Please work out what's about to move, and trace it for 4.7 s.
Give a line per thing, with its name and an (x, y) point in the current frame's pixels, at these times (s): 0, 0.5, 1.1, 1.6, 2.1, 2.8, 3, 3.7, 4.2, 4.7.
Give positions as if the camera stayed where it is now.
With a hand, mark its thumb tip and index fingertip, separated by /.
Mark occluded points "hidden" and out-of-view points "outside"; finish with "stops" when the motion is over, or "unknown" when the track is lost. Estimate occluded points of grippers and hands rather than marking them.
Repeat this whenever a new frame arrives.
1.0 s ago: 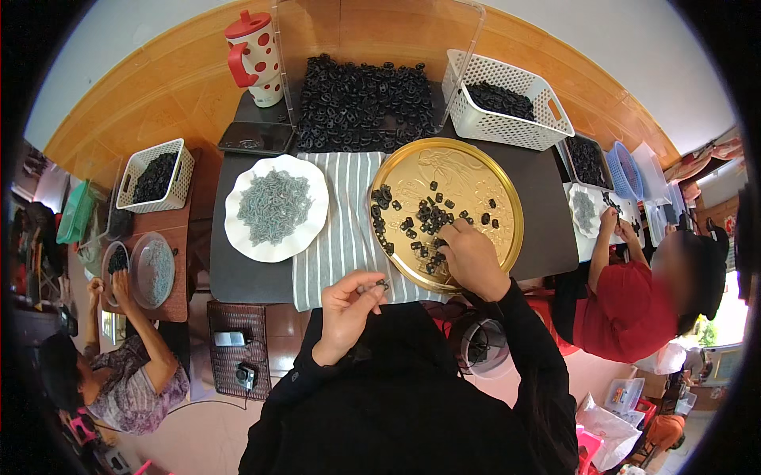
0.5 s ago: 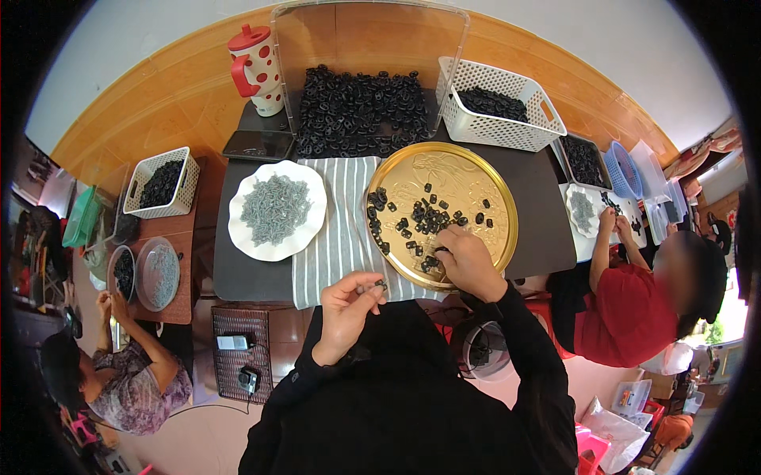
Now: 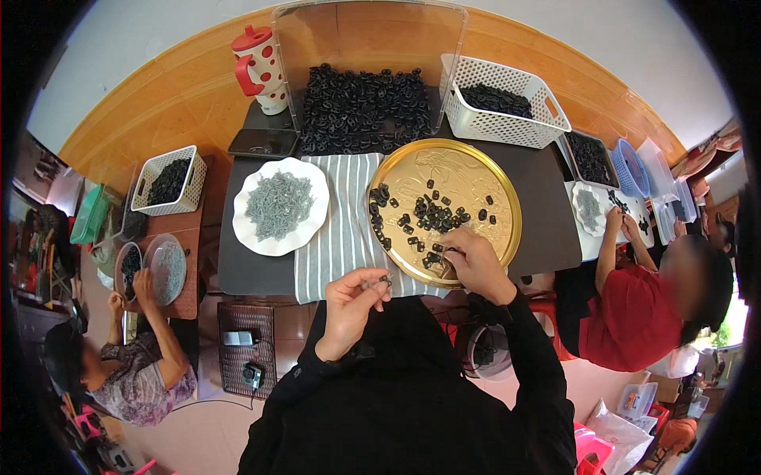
small black plastic buckle shell: (438, 248) (409, 282) (395, 281) (394, 286) (386, 280) (378, 278) (386, 274) (382, 277) stops
small translucent grey plastic insert: (385, 280) (395, 275) (378, 280) (383, 289) (369, 278) (369, 277) (375, 280) stops
left hand: (382, 285)/(387, 272) (387, 280)/(391, 267) (373, 286)/(376, 271) (377, 292)/(384, 277) (362, 282)/(365, 267) (360, 280)/(365, 265) (366, 285)/(369, 270) (369, 288)/(372, 272) stops
right hand: (451, 254)/(447, 244) (411, 288)/(413, 278) (403, 281)/(397, 268) (403, 282)/(393, 274) (397, 277)/(388, 268) (388, 276)/(381, 272) (396, 270)/(389, 267) (392, 277)/(389, 271) stops

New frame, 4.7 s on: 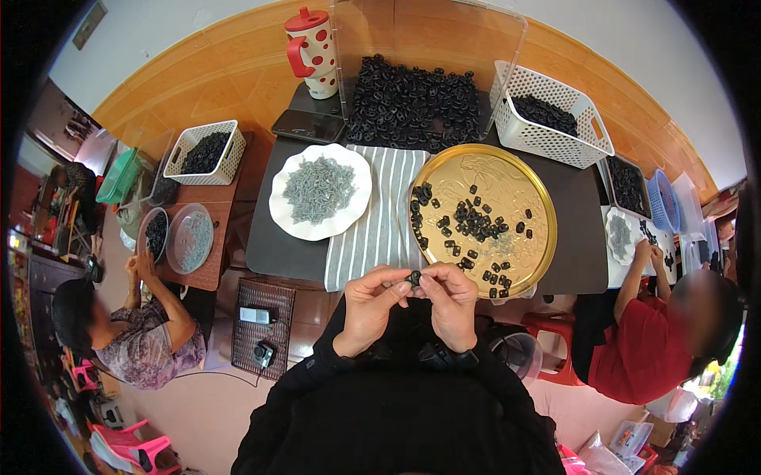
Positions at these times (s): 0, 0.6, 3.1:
right hand: (424, 278)/(422, 274) (413, 292)/(416, 273) (480, 225)/(478, 214)

